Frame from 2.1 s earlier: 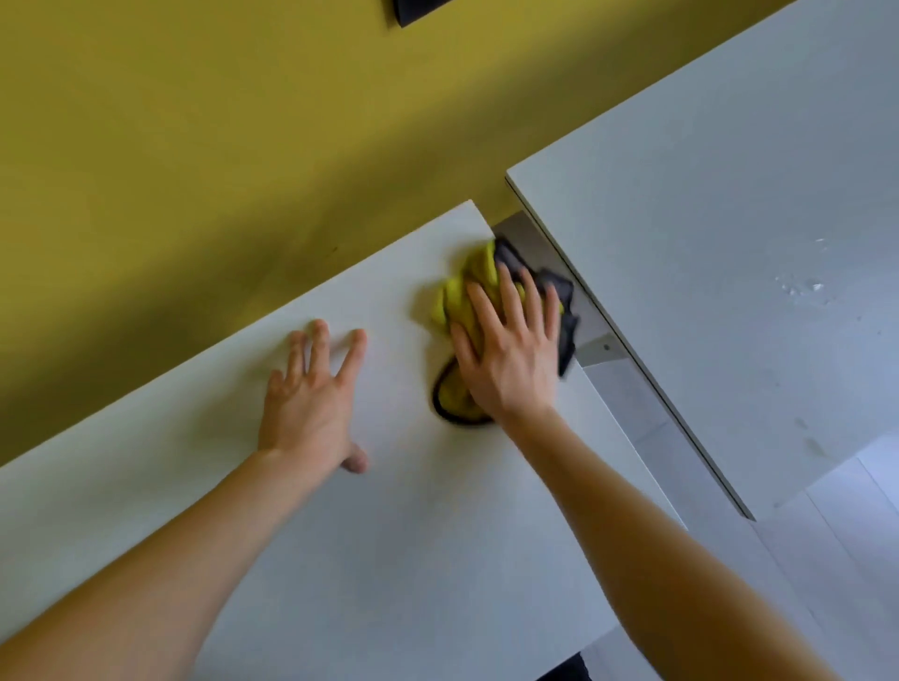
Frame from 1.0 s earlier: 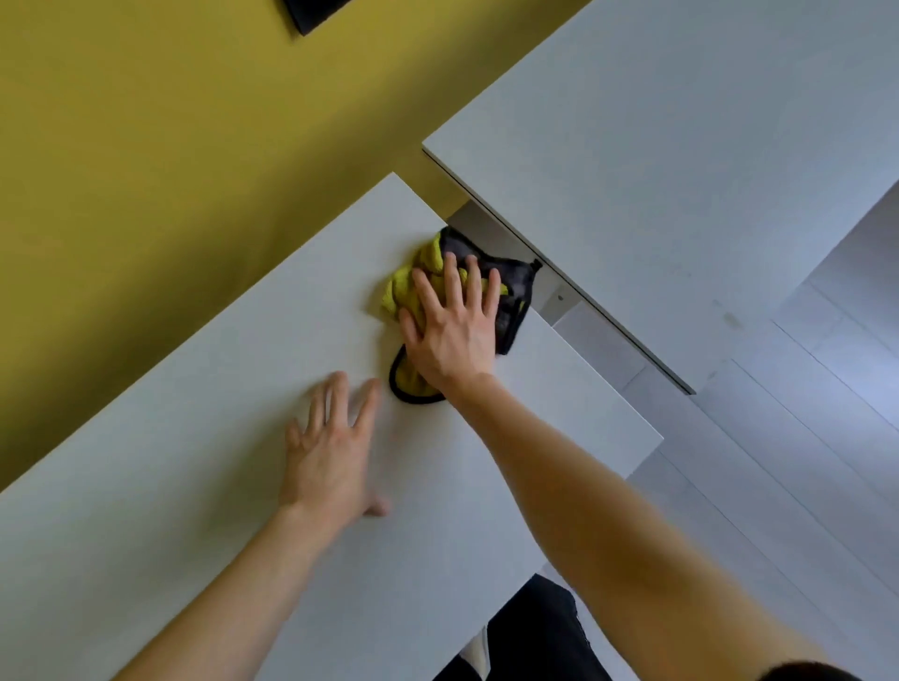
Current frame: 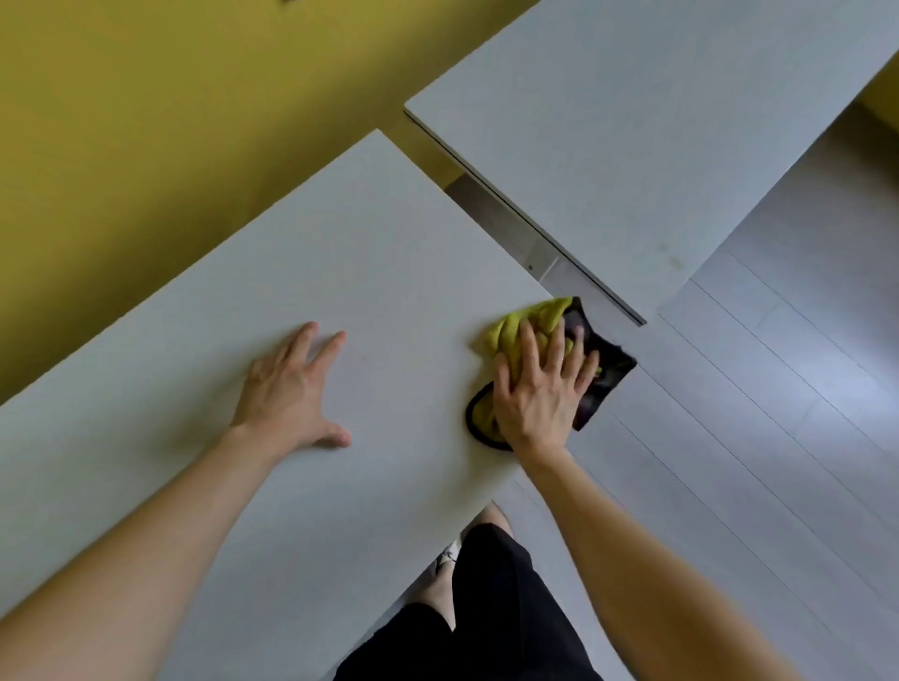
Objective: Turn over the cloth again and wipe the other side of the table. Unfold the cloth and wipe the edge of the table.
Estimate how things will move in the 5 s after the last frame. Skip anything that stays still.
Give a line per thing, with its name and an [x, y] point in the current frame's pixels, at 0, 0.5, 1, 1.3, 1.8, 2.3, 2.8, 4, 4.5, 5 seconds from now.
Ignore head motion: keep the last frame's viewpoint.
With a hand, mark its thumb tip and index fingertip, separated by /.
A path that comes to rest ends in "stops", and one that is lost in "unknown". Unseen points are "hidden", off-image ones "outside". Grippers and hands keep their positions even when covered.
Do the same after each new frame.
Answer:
yellow cloth with black trim: [545, 365] [396, 207] [325, 259] [271, 312] [308, 412] [319, 422] [153, 402] [336, 185] [435, 135] [336, 86]
left hand: [360, 443]/[340, 323] [268, 465]/[203, 352] [266, 459]/[157, 381] [262, 459]/[153, 391] [288, 424]/[257, 402] [291, 384]/[287, 388] [129, 457]/[108, 366] [94, 229]/[52, 188] [263, 174]/[198, 149] [160, 199]/[98, 201]
right hand: [498, 355]/[522, 324] [356, 222]/[363, 190] [292, 284]/[286, 251] [228, 327]/[240, 292] [310, 342]/[314, 337] [322, 375]/[307, 358] [181, 304]/[156, 301] outside outside outside

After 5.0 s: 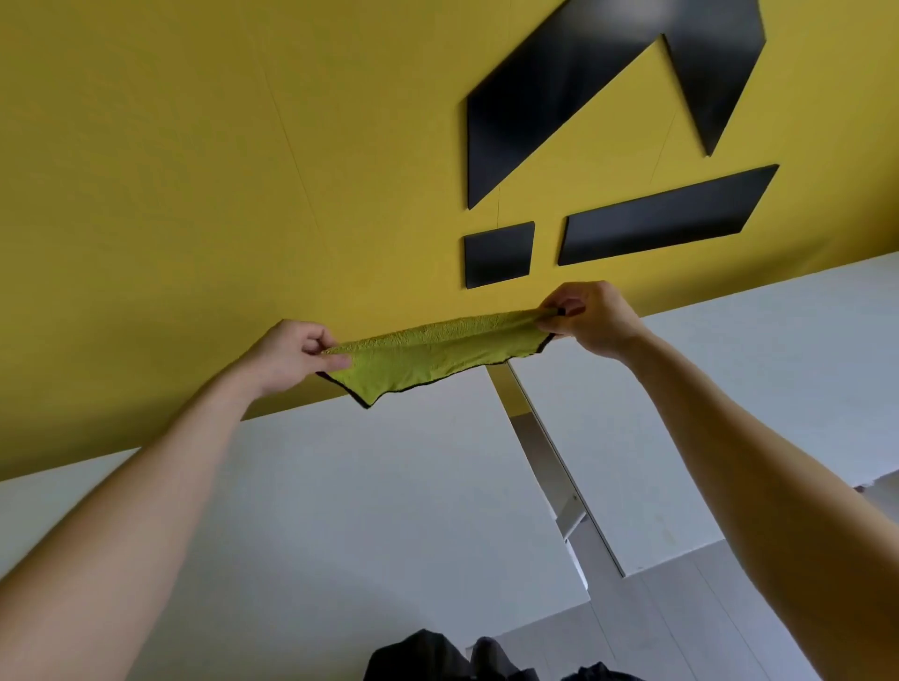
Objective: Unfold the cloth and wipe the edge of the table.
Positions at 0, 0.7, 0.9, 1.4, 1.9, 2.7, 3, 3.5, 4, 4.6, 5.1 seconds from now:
yellow cloth with black trim: [435, 351] [408, 416] [404, 433] [426, 422] [479, 466] [475, 412] stops
left hand: [349, 368]/[329, 362] [415, 411]/[397, 390] [406, 410]/[408, 389] [390, 438]/[382, 423] [441, 516]/[442, 499] [433, 440]/[426, 419] [433, 440]/[425, 419] [445, 442]/[436, 417] [472, 486]/[450, 416] stops
right hand: [541, 322]/[542, 312] [431, 394]/[408, 391] [453, 400]/[438, 366] [448, 419]/[442, 389] [530, 460]/[521, 459] [471, 396]/[493, 396] [467, 401]/[496, 381] [467, 400]/[488, 371] [471, 406]/[489, 372] [482, 397]/[483, 366] [463, 397]/[490, 375]

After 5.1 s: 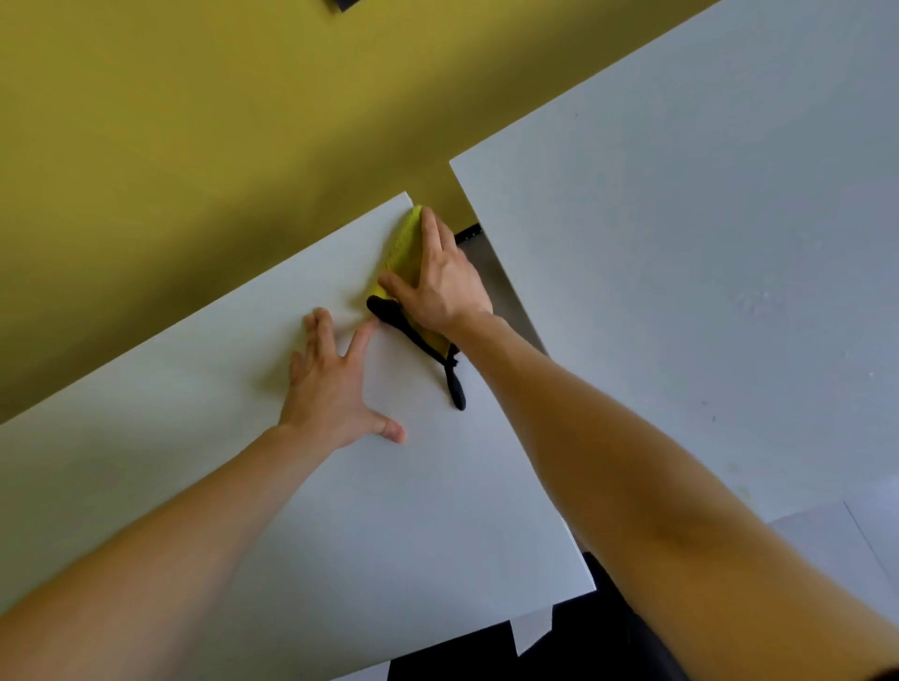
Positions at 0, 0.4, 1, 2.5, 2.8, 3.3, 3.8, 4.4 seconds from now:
yellow cloth with black trim: [412, 284] [419, 276] [417, 270] [550, 539] [490, 408] [525, 479] [543, 597] [518, 588]
left hand: [419, 433]/[370, 312] [420, 433]/[374, 305] [420, 432]/[374, 304] [435, 537]/[414, 391] [435, 536]/[413, 389] [435, 534]/[411, 388] [416, 549]/[430, 505] [396, 549]/[427, 513]
right hand: [384, 275]/[433, 211] [405, 285]/[426, 206] [403, 274]/[423, 196] [542, 515]/[556, 459] [478, 392]/[496, 337] [515, 461]/[530, 415] [562, 590]/[609, 568] [505, 577]/[584, 600]

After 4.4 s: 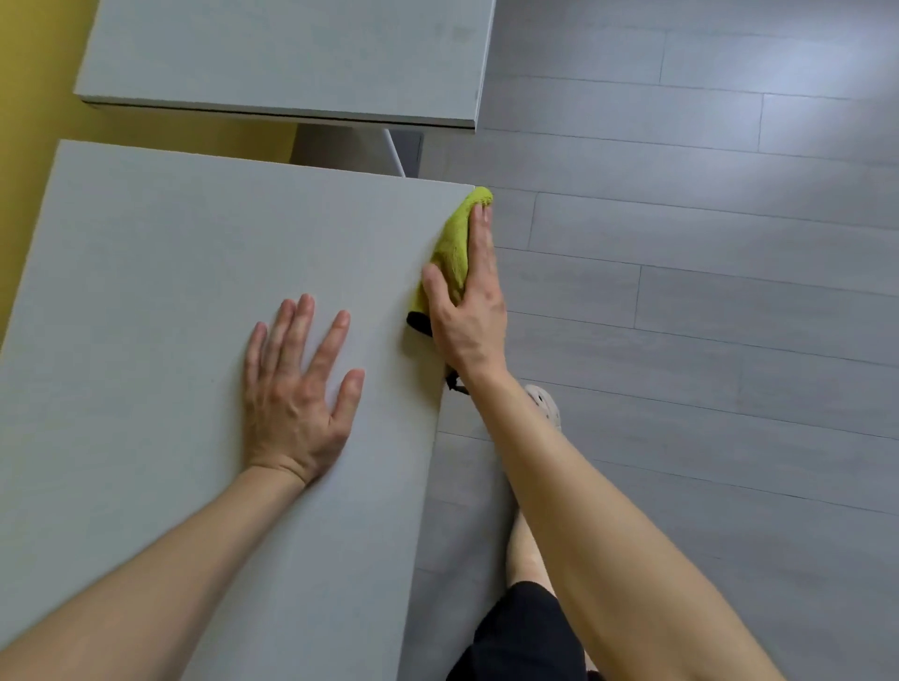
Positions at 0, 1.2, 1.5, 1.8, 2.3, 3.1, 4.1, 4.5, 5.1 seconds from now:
yellow cloth with black trim: [448, 267] [421, 433] [450, 264] [415, 466] [406, 514] outside [404, 544] [391, 606] outside
left hand: [351, 366]/[336, 310] [361, 367]/[348, 311] [359, 366]/[347, 311] [361, 368]/[348, 311] [343, 380]/[342, 350] outside/[325, 676] stops
right hand: [429, 270]/[480, 207] [406, 435]/[449, 371] [440, 257]/[482, 199] [398, 473]/[444, 407] [390, 522]/[434, 459] outside [391, 557]/[435, 494] [374, 621]/[420, 547] outside

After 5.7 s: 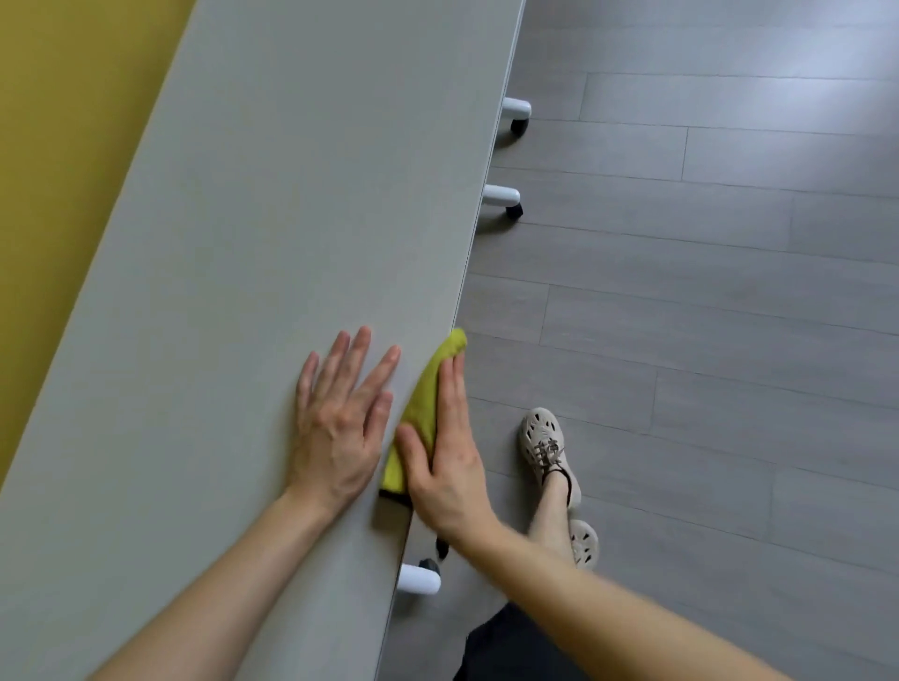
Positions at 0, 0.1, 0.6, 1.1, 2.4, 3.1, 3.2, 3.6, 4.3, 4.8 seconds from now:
yellow cloth with black trim: [420, 413] [434, 336] [402, 510] [426, 381] [381, 575] outside outside outside outside outside
left hand: [383, 384]/[389, 341] [382, 384]/[390, 341] [380, 385]/[389, 341] [380, 386]/[389, 341] [335, 578]/[341, 519] outside/[292, 677] outside outside outside outside
right hand: [401, 420]/[444, 352] [417, 342]/[460, 283] [385, 523]/[425, 454] [413, 387]/[457, 327] [367, 584]/[418, 522] outside outside outside/[389, 648] outside outside

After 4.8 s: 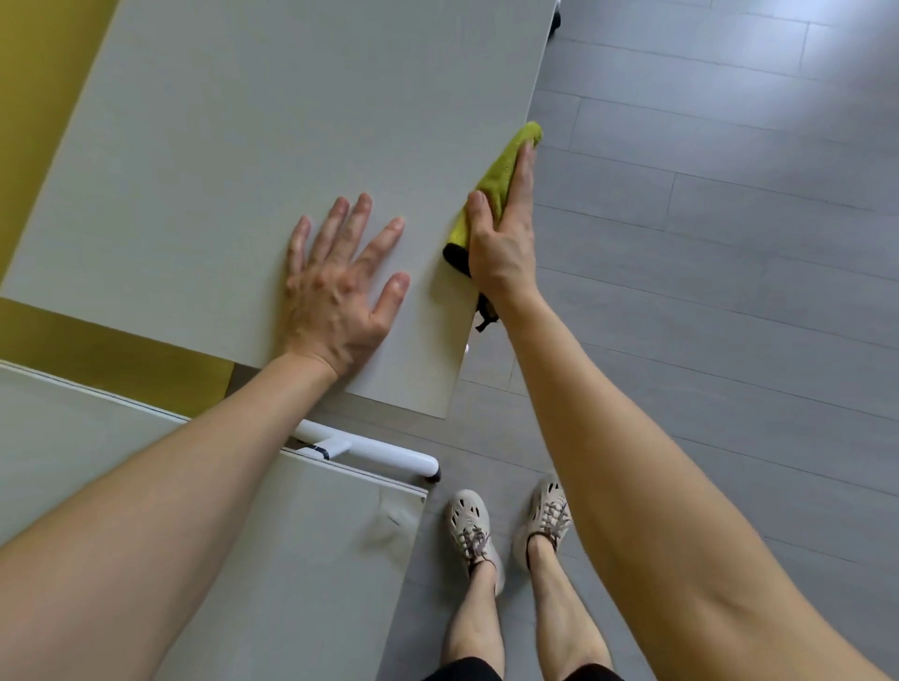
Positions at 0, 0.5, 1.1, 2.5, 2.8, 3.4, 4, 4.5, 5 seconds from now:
yellow cloth with black trim: [490, 197] [496, 430] [270, 467] [91, 404] [88, 389] [262, 329] [120, 302] [130, 297] [99, 291]
left hand: [398, 270]/[393, 213] [407, 300]/[414, 251] [245, 492]/[261, 420] [183, 378]/[80, 371] [112, 387]/[78, 413] [247, 314]/[236, 382] [124, 264]/[88, 338] [121, 265]/[88, 312] [92, 264]/[67, 308]
right hand: [474, 196]/[523, 148] [510, 439]/[505, 377] [359, 418]/[335, 404] outside outside [183, 248]/[130, 226] [186, 233]/[132, 221] stops

